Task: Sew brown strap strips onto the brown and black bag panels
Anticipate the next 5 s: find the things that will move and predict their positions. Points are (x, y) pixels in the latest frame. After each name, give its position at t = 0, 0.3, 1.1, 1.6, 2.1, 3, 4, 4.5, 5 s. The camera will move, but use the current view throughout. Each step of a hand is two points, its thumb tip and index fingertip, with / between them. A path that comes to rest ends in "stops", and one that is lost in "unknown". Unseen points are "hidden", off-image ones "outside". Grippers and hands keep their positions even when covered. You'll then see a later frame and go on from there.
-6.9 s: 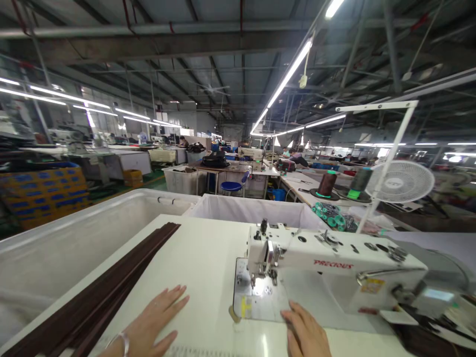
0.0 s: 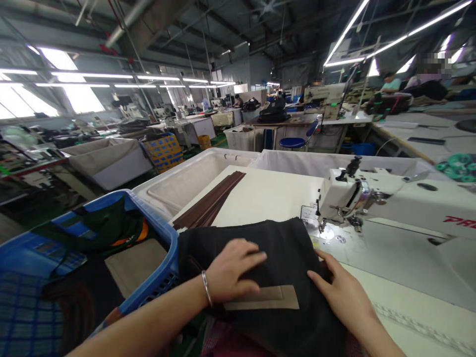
brown and black bag panel with zipper: (260, 283) (270, 286) (317, 299) (320, 302) (323, 304) (308, 297) (332, 308) (369, 327) (374, 321)
left hand: (258, 290)/(262, 255) (244, 251)/(241, 236) (307, 253)/(309, 241) (308, 251)/(306, 238) (310, 253)/(314, 243) (308, 250)/(308, 242) (335, 283)/(347, 258) (389, 305)/(392, 311) (407, 311)/(408, 291)
right hand: (314, 269)/(316, 254) (330, 283)/(331, 275) unknown

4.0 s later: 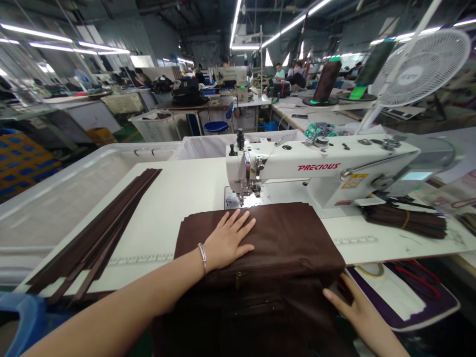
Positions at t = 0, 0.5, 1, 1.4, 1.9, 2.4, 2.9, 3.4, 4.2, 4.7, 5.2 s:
brown and black bag panel with zipper: (257, 268) (276, 270) (277, 262) (262, 260) (261, 258) (263, 264) (263, 261) (256, 255) (286, 243) (272, 232) (272, 226)
left hand: (253, 248)/(258, 222) (282, 247)/(286, 248) (292, 243)/(293, 227) (282, 211)/(283, 209) (288, 228)/(291, 223) (292, 212)/(294, 213) (260, 221)/(265, 200) (233, 241)/(231, 218) (248, 235)/(246, 214) (158, 220)/(159, 217) (106, 221)/(101, 222)
right hand: (328, 291)/(330, 279) (362, 292)/(356, 269) (370, 285)/(364, 259) (333, 317)/(301, 280) (348, 307)/(317, 269) (325, 333)/(286, 276) (281, 239)/(277, 217) (258, 236)/(256, 213) (284, 229)/(280, 208) (264, 254)/(257, 225) (267, 251)/(260, 225)

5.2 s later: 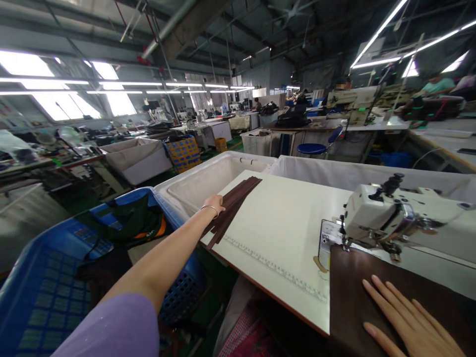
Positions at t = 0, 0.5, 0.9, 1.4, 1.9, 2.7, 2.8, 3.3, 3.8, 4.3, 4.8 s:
brown and black bag panel with zipper: (402, 307) (391, 306) (450, 355) outside (454, 354) (434, 321) (436, 325) (440, 326) (445, 328) (445, 332) (445, 334)
brown strap strip: hidden (236, 214) (304, 298) (344, 342) (347, 353) (333, 338) (333, 339) (337, 340) (339, 340) (336, 336) (336, 335)
left hand: (227, 204)/(224, 203) (247, 208)/(240, 211) (304, 292)/(309, 294) (318, 252)/(325, 246) (346, 286)/(358, 277) (337, 269)/(352, 263) (338, 271)/(352, 263) (342, 267)/(356, 260) (346, 267)/(357, 259) stops
right hand: (373, 332)/(371, 290) (365, 320)/(358, 291) (323, 287)/(305, 270) (350, 286)/(344, 262) (361, 290)/(353, 262) unknown

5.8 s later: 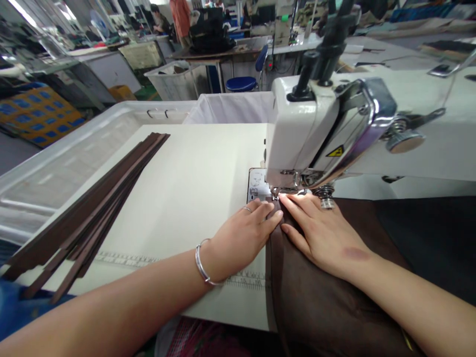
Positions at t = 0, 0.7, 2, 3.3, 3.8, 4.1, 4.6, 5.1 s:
brown and black bag panel with zipper: (361, 276) (362, 274) (364, 285) (425, 341) outside (409, 328) outside outside
brown strap strip: (277, 286) (278, 282) (270, 290) outside outside outside outside outside
right hand: (288, 226)/(283, 197) (287, 225)/(282, 198) outside outside unknown

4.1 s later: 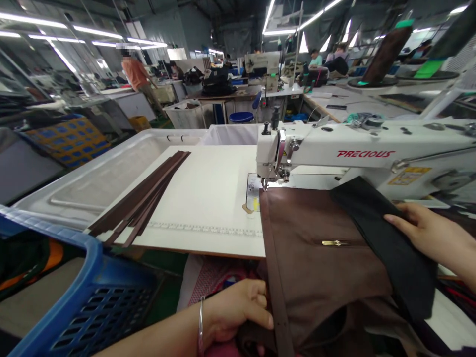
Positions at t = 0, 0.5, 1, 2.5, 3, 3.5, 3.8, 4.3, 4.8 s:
brown and black bag panel with zipper: (338, 250) (333, 254) (333, 249) (318, 226) (315, 220) (311, 214) (309, 213) (304, 210) (303, 209)
brown strap strip: (274, 278) (270, 276) (273, 268) (268, 252) (269, 248) (271, 241) (272, 239) (273, 233) (276, 221)
left hand: (280, 332)/(283, 316) (290, 323)/(287, 322) (265, 240)/(270, 239) (266, 254)/(274, 241) (265, 238)/(273, 228) (265, 225)/(272, 217) (264, 220)/(271, 212) (263, 208)/(271, 202) (263, 201)/(271, 195)
right hand: (388, 217)/(396, 212) (312, 315)/(278, 291) (312, 308)/(281, 289) unknown

